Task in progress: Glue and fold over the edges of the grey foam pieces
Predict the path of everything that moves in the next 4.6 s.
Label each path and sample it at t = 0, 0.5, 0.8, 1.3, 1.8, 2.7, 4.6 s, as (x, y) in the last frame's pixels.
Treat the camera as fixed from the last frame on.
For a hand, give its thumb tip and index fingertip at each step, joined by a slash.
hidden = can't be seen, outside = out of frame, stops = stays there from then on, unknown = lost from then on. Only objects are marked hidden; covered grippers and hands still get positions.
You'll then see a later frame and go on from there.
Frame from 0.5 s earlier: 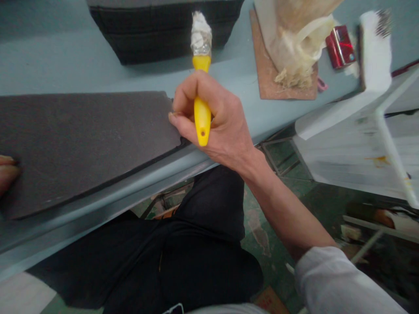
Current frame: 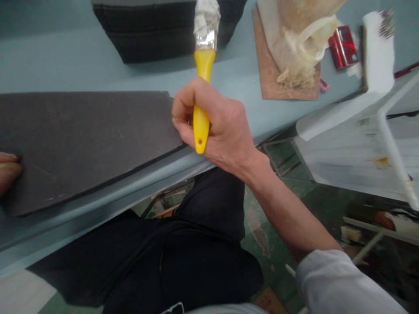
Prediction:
yellow-handled glue brush: (204, 72) (218, 56) (192, 70) (197, 83) (208, 84) (117, 98) (251, 137)
stack of grey foam pieces: (90, 147) (103, 147) (93, 149) (91, 145) (76, 152) (82, 142) (82, 142)
right hand: (184, 126)/(183, 129) (181, 126)/(174, 116) (176, 128)/(169, 131) (183, 133)/(178, 140) (185, 125)/(176, 133) (113, 143)/(91, 140) (224, 155)/(219, 154)

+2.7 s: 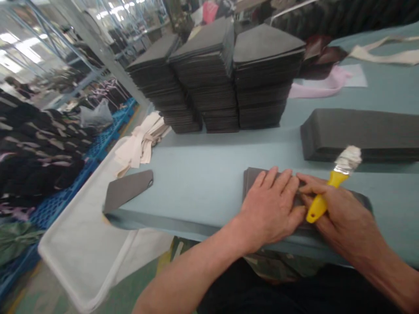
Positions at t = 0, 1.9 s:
yellow-handled glue brush: (335, 181) outside
right hand: (303, 198)/(297, 193) outside

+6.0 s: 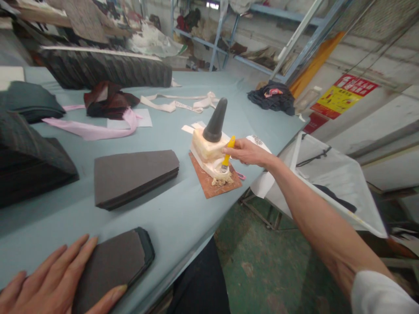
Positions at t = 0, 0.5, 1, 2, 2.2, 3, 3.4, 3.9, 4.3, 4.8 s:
stack of grey foam pieces: (88, 279) (88, 279) (88, 279) (88, 279) (88, 279) (75, 308) (87, 295) (86, 299) outside outside
right hand: (217, 151)/(226, 157) (224, 155)/(228, 157) (227, 156)/(230, 157) (117, 263)/(105, 252) (119, 262)/(107, 250) (125, 252)/(126, 224) (122, 259)/(126, 226) (58, 283)/(90, 254) (52, 308)/(86, 270) outside/(87, 289)

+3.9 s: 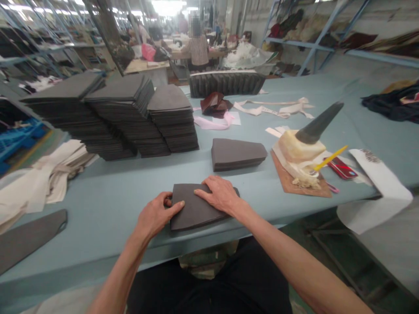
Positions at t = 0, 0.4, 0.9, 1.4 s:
stack of grey foam pieces: (202, 206) (202, 215) (204, 227) (203, 234)
left hand: (182, 201)/(174, 197) (177, 243)/(165, 240) (182, 243)/(189, 244) unknown
right hand: (194, 191)/(202, 187) (193, 199)/(201, 193) (193, 211)/(201, 203) (197, 218)/(202, 204)

